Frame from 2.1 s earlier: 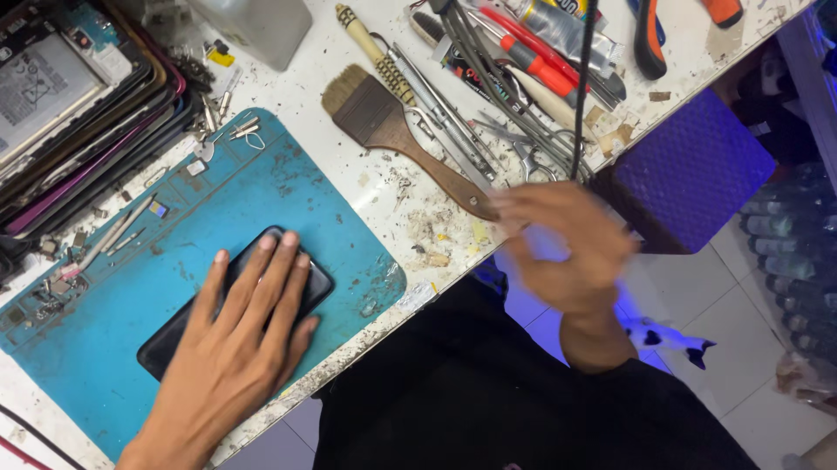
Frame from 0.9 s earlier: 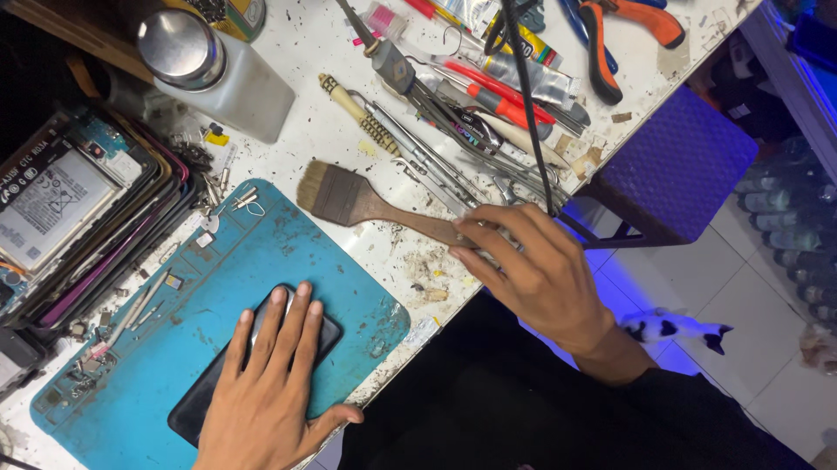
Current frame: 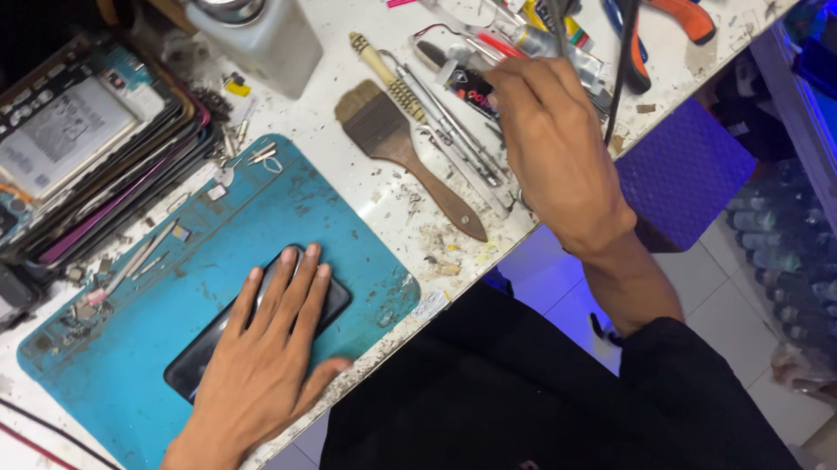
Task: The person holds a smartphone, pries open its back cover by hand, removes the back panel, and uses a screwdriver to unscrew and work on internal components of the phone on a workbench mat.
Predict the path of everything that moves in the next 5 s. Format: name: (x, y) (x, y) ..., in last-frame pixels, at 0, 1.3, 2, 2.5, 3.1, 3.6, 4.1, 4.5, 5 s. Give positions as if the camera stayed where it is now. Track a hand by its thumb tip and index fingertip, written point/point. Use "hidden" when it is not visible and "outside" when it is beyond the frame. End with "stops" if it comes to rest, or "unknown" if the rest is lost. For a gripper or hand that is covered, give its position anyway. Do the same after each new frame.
dark blue smartphone: (258, 326) (275, 337) (200, 469) outside (215, 370) (202, 357) (171, 375) (184, 364) (201, 372)
phone back cover: hidden hidden hidden hidden (219, 372) (207, 357) (180, 372) (186, 363) (204, 371)
flat metal pry tool with taped handle: (558, 39) (466, 203) (290, 408) (284, 423) (284, 357) (278, 316) (267, 362) (205, 336) (185, 353)
left hand: (351, 358)/(318, 267) (330, 336)/(273, 260) outside outside (179, 378)/(115, 356) (188, 388)/(140, 338) (133, 377)/(121, 354) (143, 363)/(142, 340) (175, 376)/(167, 348)
right hand: (502, 105)/(491, 75) (490, 175)/(484, 145) (307, 337)/(284, 353) (290, 358)/(271, 354) (293, 370)/(279, 331) (286, 324)/(283, 300) (290, 351)/(265, 317) (269, 322)/(229, 294) (252, 349)/(219, 317)

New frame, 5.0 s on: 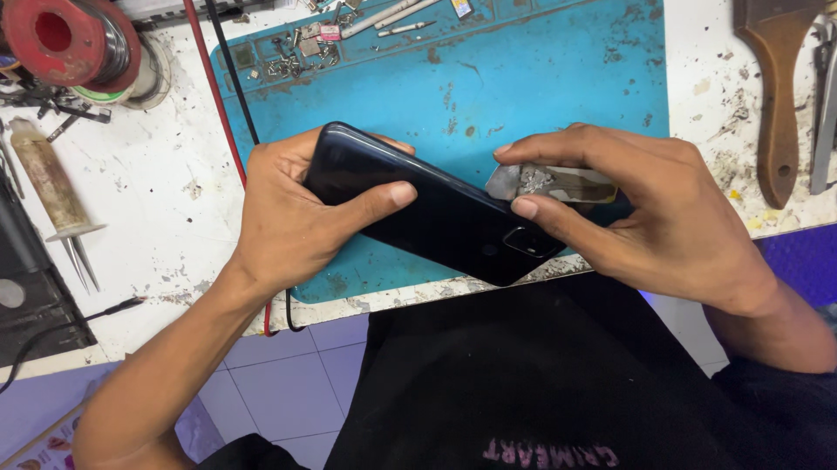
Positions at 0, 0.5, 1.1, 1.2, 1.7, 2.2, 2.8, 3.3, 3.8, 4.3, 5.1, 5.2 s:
dark blue smartphone: (434, 206) (429, 209) (415, 210) (417, 209) (423, 208) (420, 206) (420, 198) (418, 194) (415, 200) (438, 219) (415, 190) (399, 172)
phone back cover: (434, 206) (429, 209) (415, 210) (417, 209) (423, 208) (420, 206) (420, 198) (418, 194) (415, 200) (438, 219) (415, 190) (399, 172)
flat metal pry tool with taped handle: (556, 183) (548, 195) (540, 200) (525, 195) (546, 192) (519, 177) (488, 146) (482, 141) (440, 128) (389, 119) (471, 108) (522, 114)
left hand: (407, 196)/(404, 161) (402, 203)/(397, 166) (403, 207)/(396, 168) (406, 206)/(396, 168) (406, 202)/(392, 162) (411, 201)/(404, 159) (408, 181)/(399, 149) (412, 182)/(398, 153) (413, 188)/(400, 164) (427, 209)/(416, 196) (413, 183)/(376, 109) (425, 168)/(372, 70)
right hand: (523, 213)/(507, 159) (526, 216)/(509, 172) (518, 220)/(504, 195) (510, 220)/(504, 192) (512, 209)/(492, 179) (471, 189)/(458, 170) (450, 167)/(435, 110) (443, 156)/(428, 119) (404, 143)/(378, 103) (364, 141)/(334, 104) (422, 123)/(409, 65) (474, 131)/(479, 61)

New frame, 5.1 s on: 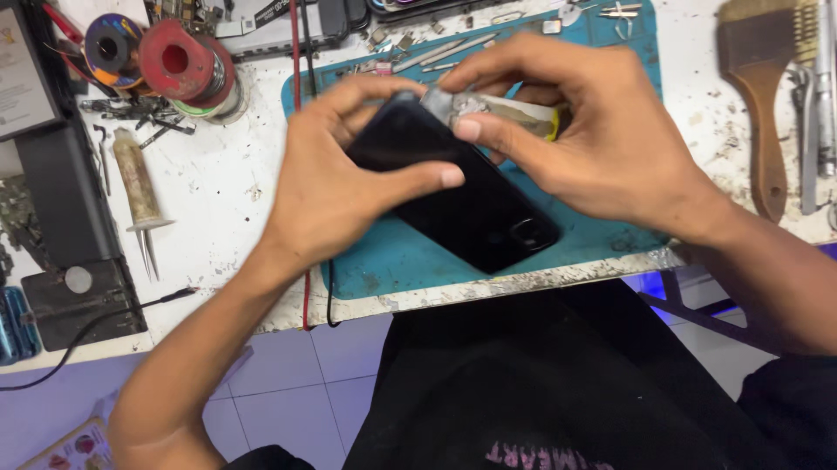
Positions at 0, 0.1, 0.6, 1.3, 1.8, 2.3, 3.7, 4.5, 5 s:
dark blue smartphone: (451, 185) (440, 167) (537, 135) (623, 139) (650, 151) (653, 157) (490, 202) (474, 196) (468, 192)
phone back cover: (451, 185) (440, 167) (537, 135) (623, 139) (650, 151) (653, 157) (490, 202) (474, 196) (468, 192)
flat metal pry tool with taped handle: (504, 114) (554, 123) (728, 170) outside outside (820, 174) (667, 181) (639, 145) (597, 112)
left hand: (451, 178)/(423, 119) (463, 163)/(424, 86) (587, 163)/(548, 63) (657, 181)/(642, 54) (676, 197)/(673, 63) (684, 200)/(672, 71) (563, 254)/(565, 129) (541, 249)/(524, 162) (540, 243)/(531, 156)
right hand: (464, 124)/(455, 80) (505, 131)/(511, 78) (619, 157)/(655, 118) (722, 168)/(753, 136) (742, 170)/(765, 145) (725, 161)/(747, 137) (611, 195)/(612, 148) (602, 180)/(585, 148) (603, 157)/(563, 140)

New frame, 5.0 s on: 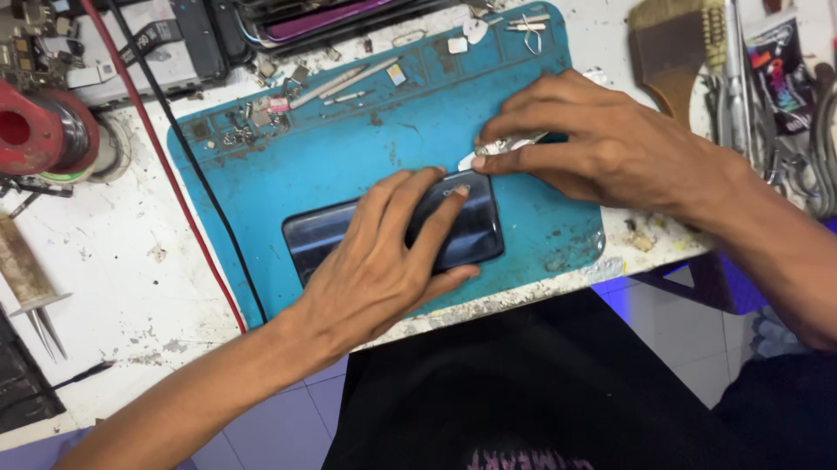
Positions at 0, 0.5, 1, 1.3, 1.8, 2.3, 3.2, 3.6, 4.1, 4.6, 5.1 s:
dark blue smartphone: (392, 232) (397, 233) (396, 233) (402, 237) (411, 238) (414, 238) (423, 254) (416, 320) (404, 276) (449, 278) (460, 265)
phone back cover: (392, 232) (397, 233) (396, 233) (402, 237) (411, 238) (414, 238) (423, 254) (418, 330) (423, 286) (473, 326) (521, 304)
flat metal pry tool with taped handle: (510, 146) (487, 136) (433, 147) (477, 159) (526, 195) (565, 176) stops
left hand: (472, 276)/(453, 189) (390, 291)/(370, 215) (387, 305)/(362, 224) (392, 305)/(366, 223) (463, 286)/(443, 175) (463, 279)/(434, 180) (476, 273)/(403, 196) (438, 422)/(400, 269) (362, 368)/(395, 179) (388, 408)/(455, 207) (429, 406)/(463, 205)
right hand: (530, 175)/(485, 165) (529, 170)/(476, 166) (479, 170)/(425, 177) (528, 162)/(486, 157) (532, 190)/(516, 169) (530, 261)/(493, 209) (506, 267)/(506, 168) (511, 304)/(455, 248) (484, 238)/(406, 247) (487, 329)/(461, 316) (515, 322)/(505, 320)

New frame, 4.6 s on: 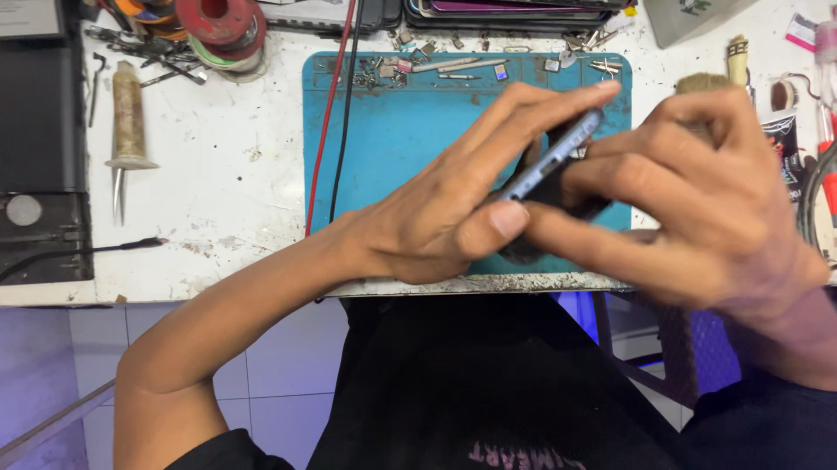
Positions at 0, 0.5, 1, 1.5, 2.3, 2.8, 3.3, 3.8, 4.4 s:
dark blue smartphone: (549, 163) (547, 172) (448, 139) (404, 208) (414, 190) (414, 191) (421, 193) (407, 203) (410, 199)
phone back cover: (556, 209) (576, 234) (480, 141) (413, 200) (417, 183) (414, 186) (423, 181) (413, 180) (541, 98)
left hand: (503, 218)/(573, 106) (516, 251)/(570, 116) (511, 192)/(452, 72) (439, 224)/(370, 135) (446, 207)/(407, 132) (446, 208)/(408, 131) (444, 202)/(410, 126) (439, 212)/(412, 135) (435, 212)/(403, 130)
right hand: (547, 242)/(537, 215) (563, 254)/(561, 241) (489, 236)/(511, 186) (502, 237)/(493, 197) (506, 212)/(504, 178) (510, 213)/(502, 177) (513, 202)/(513, 164) (491, 191)/(478, 139) (526, 130)/(516, 120)

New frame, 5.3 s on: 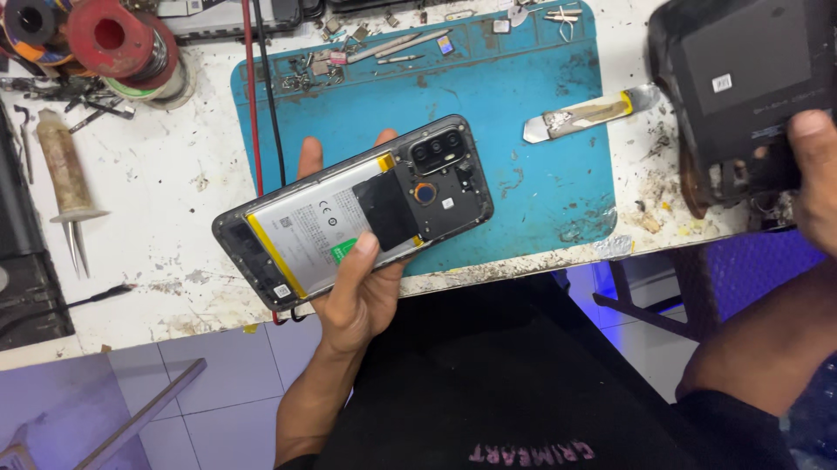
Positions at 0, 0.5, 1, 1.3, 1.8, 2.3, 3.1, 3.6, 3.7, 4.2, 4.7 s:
dark blue smartphone: (353, 211) (411, 169) (425, 191) (375, 219) (426, 271) (414, 264) (392, 188) (382, 208) (377, 218) (370, 253) (377, 255)
phone back cover: (743, 98) (593, 82) (217, 265) (203, 237) stops
metal SIM ejector pin: (566, 29) (566, 29) (566, 29) (566, 29) (566, 29) (566, 29) (567, 35) (544, 135) (539, 157) (512, 274) (500, 272)
left hand: (379, 235)/(314, 141) (429, 193)/(395, 109) (424, 196)/(435, 169) (397, 244)/(360, 171) (445, 293)/(399, 219) (452, 351)/(391, 195) (409, 195)/(398, 151) (406, 223)/(386, 174) (410, 237)/(384, 188) (415, 284)/(383, 235) (422, 288)/(395, 241)
right hand: (804, 120)/(759, 100) (537, 134)/(509, 73) (156, 215)/(144, 208) (415, 175)/(431, 42) (513, 239)/(503, 182) (500, 266)/(486, 249) (575, 51)/(597, 36) (608, 32)/(620, 39) (607, 56)/(610, 61) (525, 277)/(505, 231) (515, 279)/(491, 241)

